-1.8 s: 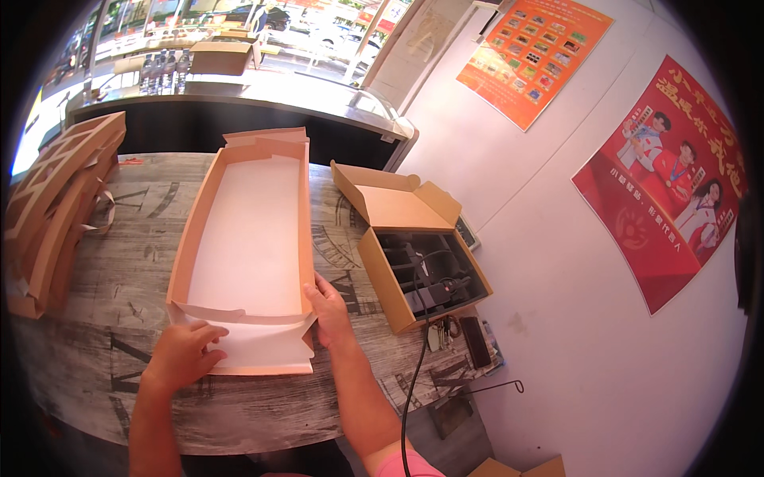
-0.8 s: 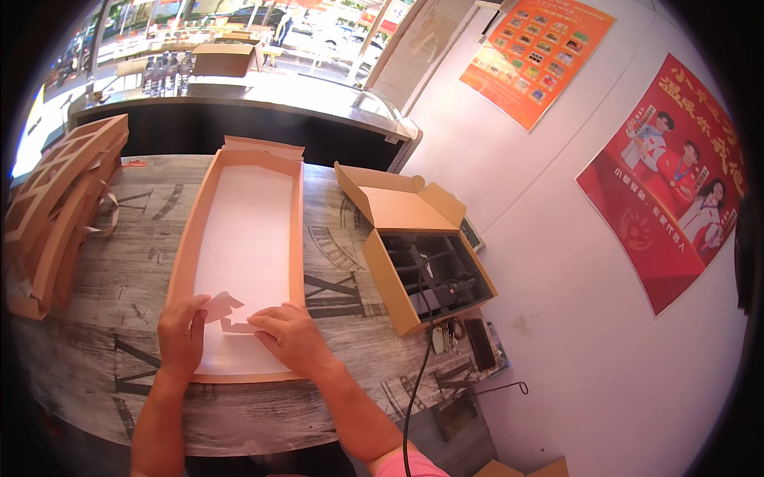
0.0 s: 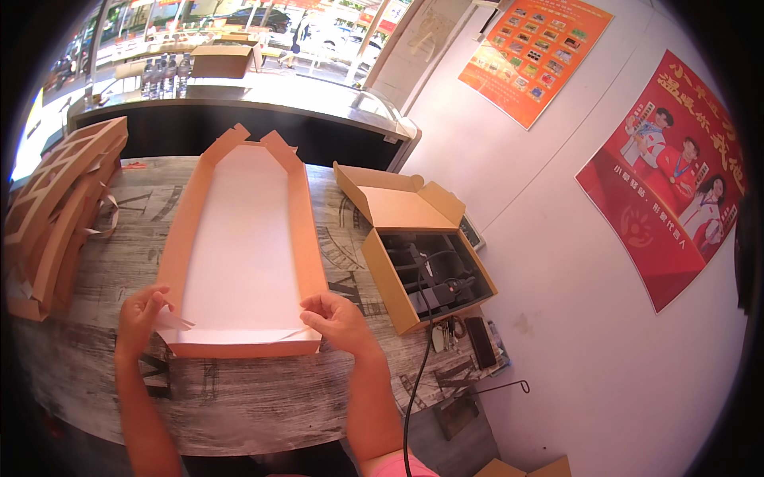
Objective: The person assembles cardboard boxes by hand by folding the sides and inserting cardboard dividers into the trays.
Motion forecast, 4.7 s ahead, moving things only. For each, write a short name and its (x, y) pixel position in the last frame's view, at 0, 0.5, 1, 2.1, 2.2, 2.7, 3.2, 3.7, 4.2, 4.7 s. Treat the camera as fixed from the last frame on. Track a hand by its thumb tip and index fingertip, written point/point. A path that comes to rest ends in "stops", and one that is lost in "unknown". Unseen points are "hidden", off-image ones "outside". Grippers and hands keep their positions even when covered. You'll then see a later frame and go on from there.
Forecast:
long cardboard tray with white interior: (243, 241) (240, 241) (243, 242) (232, 233) (230, 231) stops
left hand: (159, 292)/(167, 292) (164, 348)/(160, 300) (179, 353)/(171, 305) (148, 305)/(152, 277) (142, 301)/(147, 274) (127, 299)/(127, 274) (122, 299)/(120, 277) (130, 314)/(119, 277) (118, 289)/(120, 272) (138, 302)/(137, 279)
right hand: (303, 314)/(303, 306) (329, 330)/(320, 305) (330, 332)/(322, 304) (311, 296)/(330, 280) (319, 292)/(332, 280) (342, 289)/(344, 271) (345, 293)/(346, 275) (339, 302)/(345, 277) (346, 280)/(345, 268) (327, 289)/(331, 272)

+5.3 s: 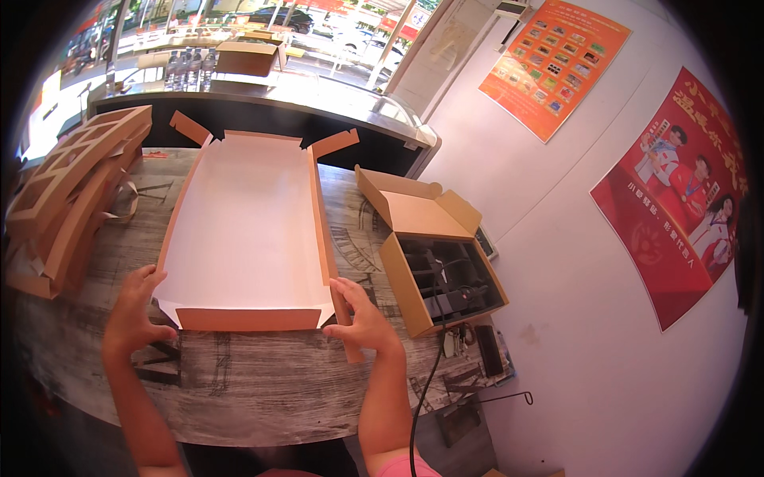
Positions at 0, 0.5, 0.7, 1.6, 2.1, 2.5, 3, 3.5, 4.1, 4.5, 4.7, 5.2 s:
left hand: (173, 339)/(161, 275) (211, 341)/(204, 298) (239, 359)/(239, 326) (244, 366)/(241, 358) unknown
right hand: (323, 332)/(331, 280) (321, 325)/(316, 301) (318, 323)/(318, 299) (353, 299)/(351, 280) (350, 285)/(351, 276) (326, 296)/(333, 280) (322, 289)/(338, 276) (322, 288)/(338, 276) (306, 295)/(332, 271) (306, 296)/(333, 271) (307, 297)/(337, 268) (302, 306)/(331, 268)

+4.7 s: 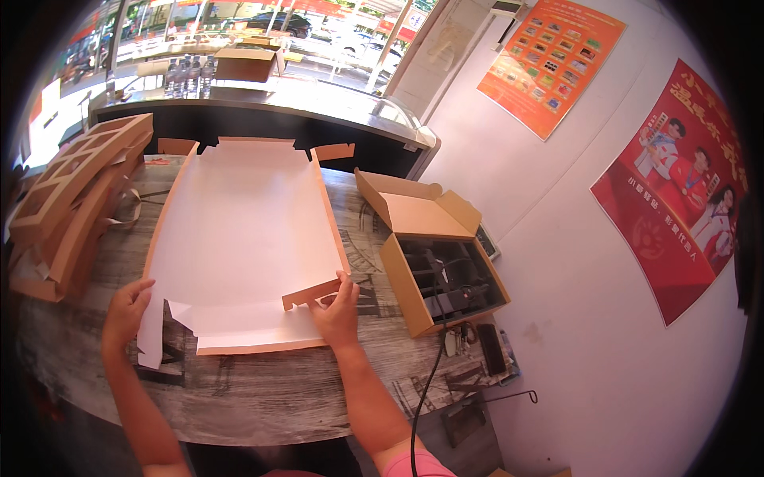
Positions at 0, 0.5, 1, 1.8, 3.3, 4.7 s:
long cardboard tray with white interior: (251, 229) (254, 229) (258, 228) (250, 244) stops
left hand: (146, 296)/(150, 282) (138, 288)/(151, 268) (165, 286)/(166, 270) (183, 287)/(173, 288) (173, 299)/(173, 257) (159, 288)/(163, 271)
right hand: (309, 298)/(338, 270) (304, 308)/(331, 270) (308, 305)/(333, 267) (325, 293)/(348, 267) (349, 293)/(344, 275) (317, 325)/(327, 290)

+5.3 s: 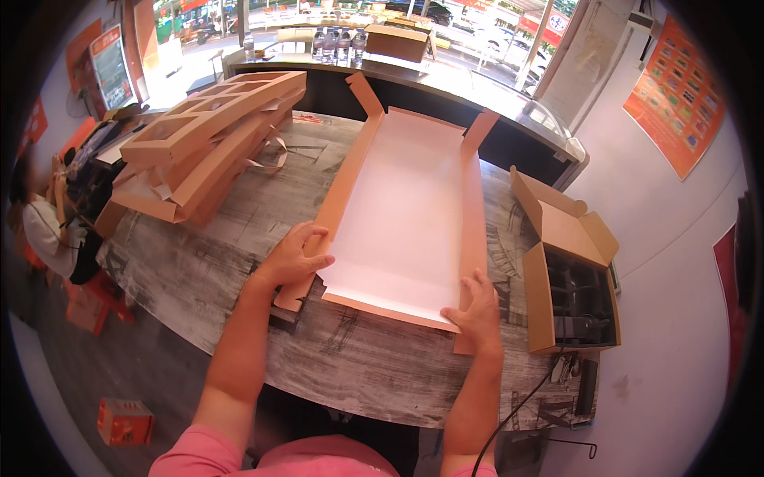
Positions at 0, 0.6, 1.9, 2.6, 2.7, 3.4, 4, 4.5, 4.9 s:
long cardboard tray with white interior: (405, 212) (398, 230) stops
left hand: (328, 256)/(324, 229) (329, 260)/(328, 260) (343, 265)/(323, 266) (352, 264)/(330, 272) (353, 265)/(331, 272) (358, 275)/(338, 278) (348, 281)/(341, 275) (349, 281)/(359, 275) (356, 289)/(355, 284)
right hand: (444, 313)/(466, 282) (466, 300)/(465, 289) (451, 304)/(458, 300) (436, 292)/(444, 295) (436, 293)/(444, 296) (431, 294)/(440, 298) (432, 296)/(442, 299) (435, 295)/(435, 295) (423, 295)/(428, 296)

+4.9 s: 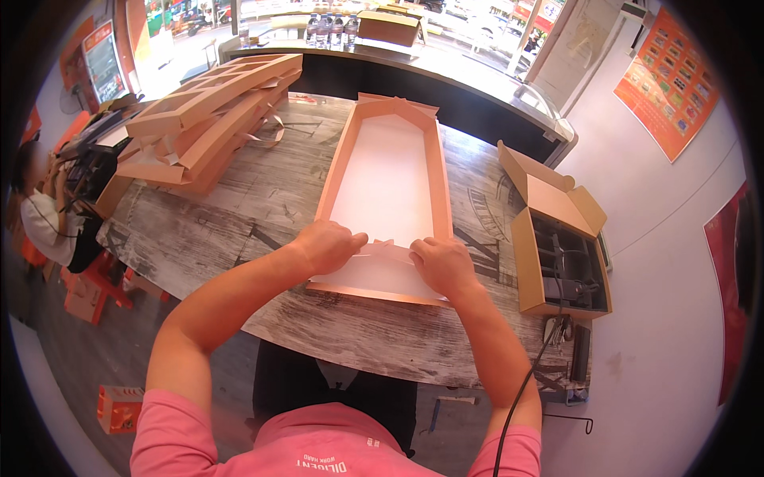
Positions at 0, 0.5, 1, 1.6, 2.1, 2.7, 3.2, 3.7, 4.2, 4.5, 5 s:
left hand: (351, 249)/(350, 245) (347, 249)/(361, 222) (329, 256)/(350, 245) (323, 251)/(337, 239) (315, 276)/(315, 268) (302, 275)/(309, 270) (291, 296)/(308, 272) (306, 280)/(295, 273) (310, 271)/(297, 268) (307, 262)/(300, 260) (313, 281)/(310, 262)
right hand: (415, 253)/(420, 255) (430, 254)/(431, 246) (441, 261)/(429, 252) (445, 272)/(430, 254) (433, 294)/(423, 279) (442, 300)/(427, 291) (445, 319)/(432, 292) (433, 304)/(446, 273) (432, 303)/(453, 263) (432, 304)/(435, 285) (433, 304)/(432, 288)

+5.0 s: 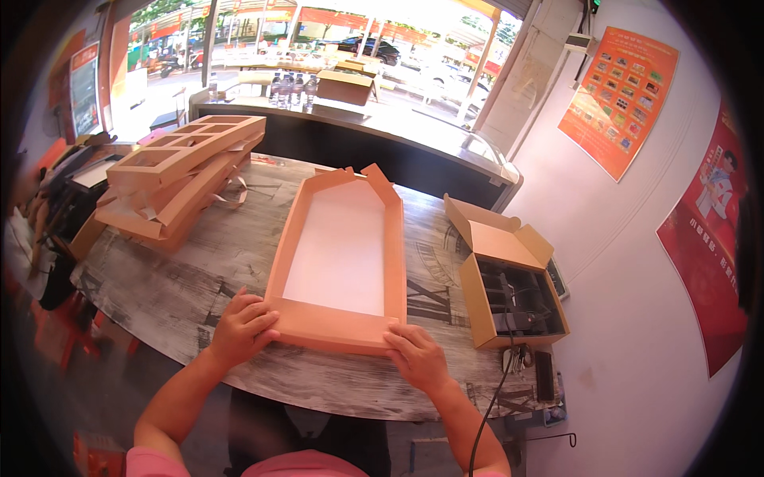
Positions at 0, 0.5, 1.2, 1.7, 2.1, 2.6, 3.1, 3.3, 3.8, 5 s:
long cardboard tray with white interior: (341, 259) (331, 260) (334, 260) (334, 260) (334, 258) (335, 259) (336, 258) (336, 260) (336, 263) (338, 275)
left hand: (279, 334)/(275, 317) (284, 334)/(280, 317) (302, 340)/(294, 330) (332, 346)/(321, 331) (333, 347)/(319, 338) (325, 346)/(302, 330) (325, 347)/(301, 333) (327, 346)/(301, 334) (318, 344)/(298, 338) (258, 302)/(267, 301)
right hand: (390, 349)/(388, 335) (394, 349)/(391, 337) (370, 352)/(378, 341) (352, 349)/(358, 338) (353, 350)/(361, 340) (368, 352)/(375, 337) (366, 353)/(375, 338) (361, 348)/(371, 341) (371, 343)/(376, 333) (467, 324)/(465, 318)

